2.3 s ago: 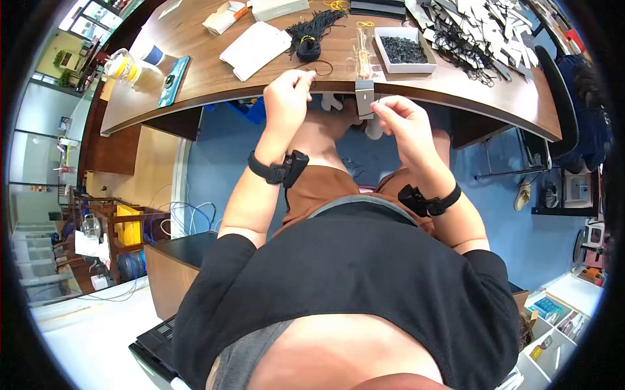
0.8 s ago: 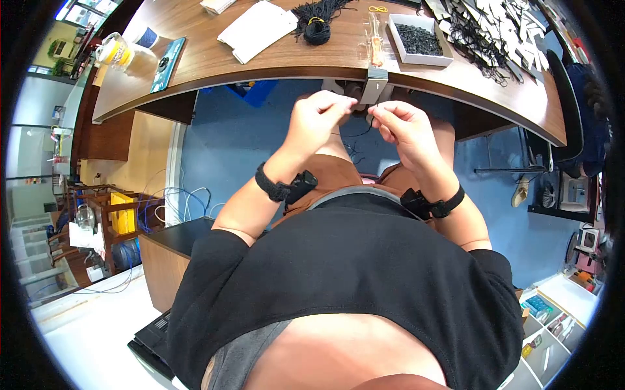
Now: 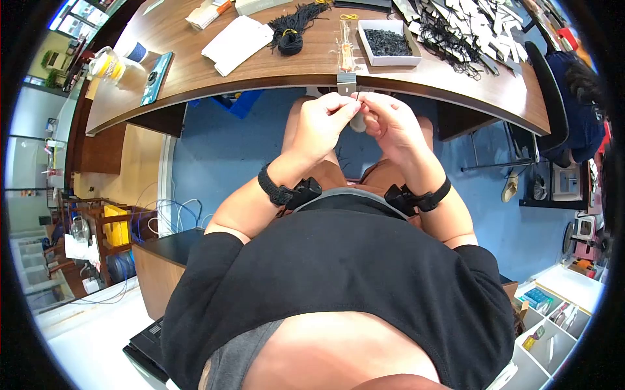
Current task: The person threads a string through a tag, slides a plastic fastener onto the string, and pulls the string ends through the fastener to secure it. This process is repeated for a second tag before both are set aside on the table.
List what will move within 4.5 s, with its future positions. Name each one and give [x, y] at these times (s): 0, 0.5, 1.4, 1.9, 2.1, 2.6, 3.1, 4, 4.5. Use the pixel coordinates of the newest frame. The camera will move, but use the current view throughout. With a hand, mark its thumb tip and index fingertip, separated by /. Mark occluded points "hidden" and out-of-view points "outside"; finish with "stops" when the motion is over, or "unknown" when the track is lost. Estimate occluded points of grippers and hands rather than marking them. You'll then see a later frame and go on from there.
black string: [356, 97] [374, 114] [371, 72] [357, 67] [353, 71] [346, 77] [353, 83] [349, 101] [342, 108]
small black plastic fastener: hidden hidden hidden hidden hidden [362, 75] [359, 88] [350, 100] [347, 107]
left hand: [357, 104]/[362, 105] [369, 127]/[371, 127] [365, 78]/[374, 80] [352, 73]/[355, 75] [350, 75]/[351, 79] [346, 89]/[346, 87] [350, 94]/[352, 91] [347, 111]/[350, 107] [341, 115]/[347, 119]
right hand: [368, 98]/[356, 96] [379, 100]/[366, 99] [372, 75]/[363, 73] [389, 47]/[390, 42] [385, 46]/[387, 43] [372, 74]/[367, 73] [369, 90]/[358, 71] [354, 99]/[351, 98] [356, 105]/[347, 100]

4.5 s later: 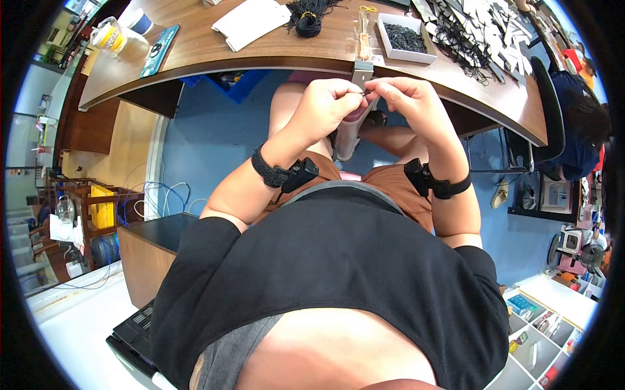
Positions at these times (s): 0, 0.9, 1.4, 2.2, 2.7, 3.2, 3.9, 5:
black string: [362, 94] [363, 99] [363, 96] [367, 89] [366, 95] [361, 105] [366, 98] [382, 98]
small black plastic fastener: [367, 93] [368, 100] hidden hidden hidden [369, 108] [366, 100] [386, 97]
left hand: [361, 100]/[365, 105] [362, 103]/[362, 106] [359, 102]/[359, 108] [347, 87]/[350, 98] [367, 103]/[370, 104] [365, 110]/[362, 109] [363, 100]/[363, 97] [377, 91]/[374, 98]
right hand: [378, 91]/[367, 86] [371, 102]/[370, 101] [386, 89]/[376, 86] [390, 99]/[392, 91] [374, 99]/[374, 92] [370, 110]/[370, 111] [373, 98]/[372, 111] [387, 107]/[391, 91]

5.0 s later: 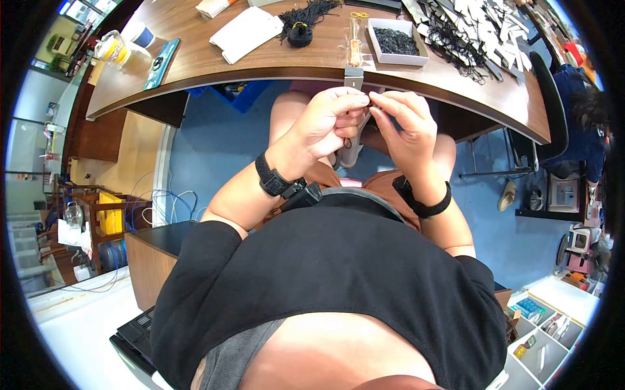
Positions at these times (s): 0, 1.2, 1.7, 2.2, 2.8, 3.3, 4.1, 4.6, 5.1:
black string: [367, 103] [384, 108] [375, 104] [374, 106] [356, 97] [347, 104] [350, 88] [356, 96] [354, 92]
small black plastic fastener: [371, 102] [388, 105] [389, 104] [382, 105] [382, 95] hidden hidden hidden hidden
left hand: [362, 97]/[359, 104] [376, 116]/[380, 110] [369, 109]/[369, 105] [367, 109]/[367, 109] [333, 98]/[336, 99] [346, 100]/[351, 100] [344, 92]/[346, 82] [353, 95]/[355, 92] [352, 100]/[353, 97]
right hand: [373, 112]/[375, 96] [391, 112]/[395, 109] [416, 95]/[399, 97] [388, 107]/[384, 104] [383, 97]/[383, 95] [348, 107]/[343, 104] [358, 90]/[358, 91] [354, 103]/[357, 104] [361, 91]/[359, 78]

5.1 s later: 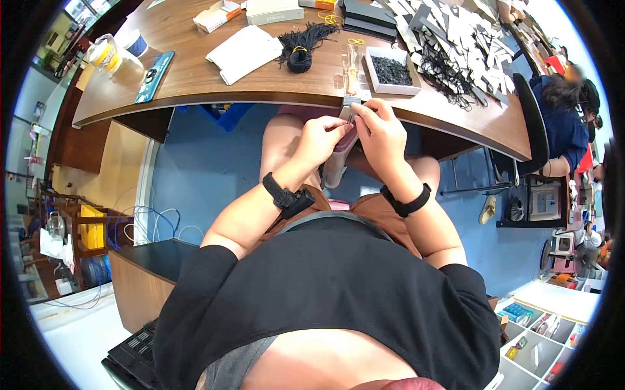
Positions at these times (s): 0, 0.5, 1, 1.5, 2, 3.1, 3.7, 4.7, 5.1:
black string: [352, 121] [348, 126] [350, 125] [352, 127] [351, 127] [348, 132] [343, 135] [353, 124] [366, 126]
light gray paper tag: [347, 113] [345, 115] [346, 118] [348, 120] [349, 121] [347, 134] [347, 135] [350, 140] [350, 146]
left hand: [348, 128]/[349, 125] [349, 128]/[350, 129] [352, 127]/[354, 128] [351, 128]/[353, 131] [350, 129]/[353, 131] [347, 133]/[349, 140] [335, 141]/[336, 146] [328, 123]/[341, 122] [353, 156]/[361, 158]
right hand: [360, 121]/[359, 109] [356, 121]/[356, 115] [356, 123]/[355, 115] [356, 121]/[358, 114] [356, 118]/[357, 111] [355, 134]/[358, 132] [371, 117]/[364, 120] [356, 128]/[352, 123] [382, 119]/[382, 114]

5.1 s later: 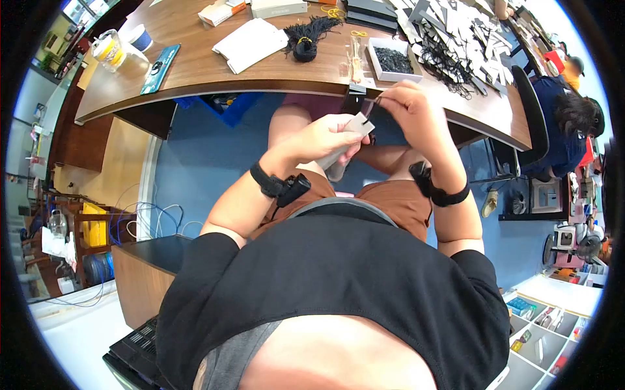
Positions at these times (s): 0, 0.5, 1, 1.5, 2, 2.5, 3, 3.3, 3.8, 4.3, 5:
black string: [371, 108] [405, 104] hidden hidden hidden hidden hidden hidden hidden hidden hidden
light gray paper tag: [355, 130] [364, 130] [412, 68] hidden hidden hidden hidden hidden hidden hidden hidden
light gray paper tag: hidden hidden hidden hidden hidden hidden hidden hidden [262, 53] [324, 89] [352, 117]
left hand: [360, 137]/[368, 140] [358, 128]/[364, 132] [336, 74]/[327, 62] [262, 53]/[249, 39] [295, 65]/[294, 51] [251, 59]/[243, 48] [261, 54]/[238, 33] [254, 54]/[232, 32] [279, 57]/[266, 49] [315, 88]/[310, 84] [347, 106]/[342, 107]
right hand: [386, 101]/[386, 97] [432, 81]/[420, 88] [444, 72]/[444, 77] [410, 55]/[415, 38] [376, 26]/[375, 16] [377, 26]/[372, 18] [368, 22]/[360, 7] [391, 55]/[380, 30] [383, 100]/[379, 80] [356, 102]/[353, 86] [362, 101]/[367, 103]

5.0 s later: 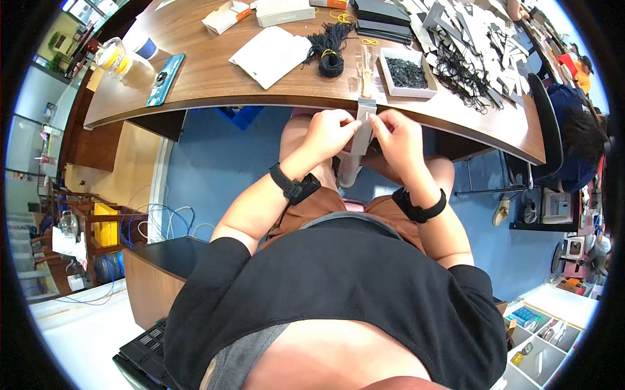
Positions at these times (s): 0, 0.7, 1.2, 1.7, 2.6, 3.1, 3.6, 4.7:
black string: hidden [338, 81] [346, 76] [402, 89] [361, 164] [376, 143] [380, 126] [364, 98]
left hand: [357, 123]/[352, 124] [327, 91]/[336, 65] [334, 94]/[341, 68] [335, 91]/[342, 61] [372, 111]/[383, 120] [373, 123]/[385, 125] [379, 131]/[385, 130] [360, 108]/[366, 110]
right hand: [371, 120]/[377, 122] [343, 79]/[345, 76] [356, 78]/[356, 78] [421, 84]/[419, 85] [370, 176]/[374, 173] [396, 127]/[390, 125] [376, 143]/[379, 140] [407, 69]/[410, 66]

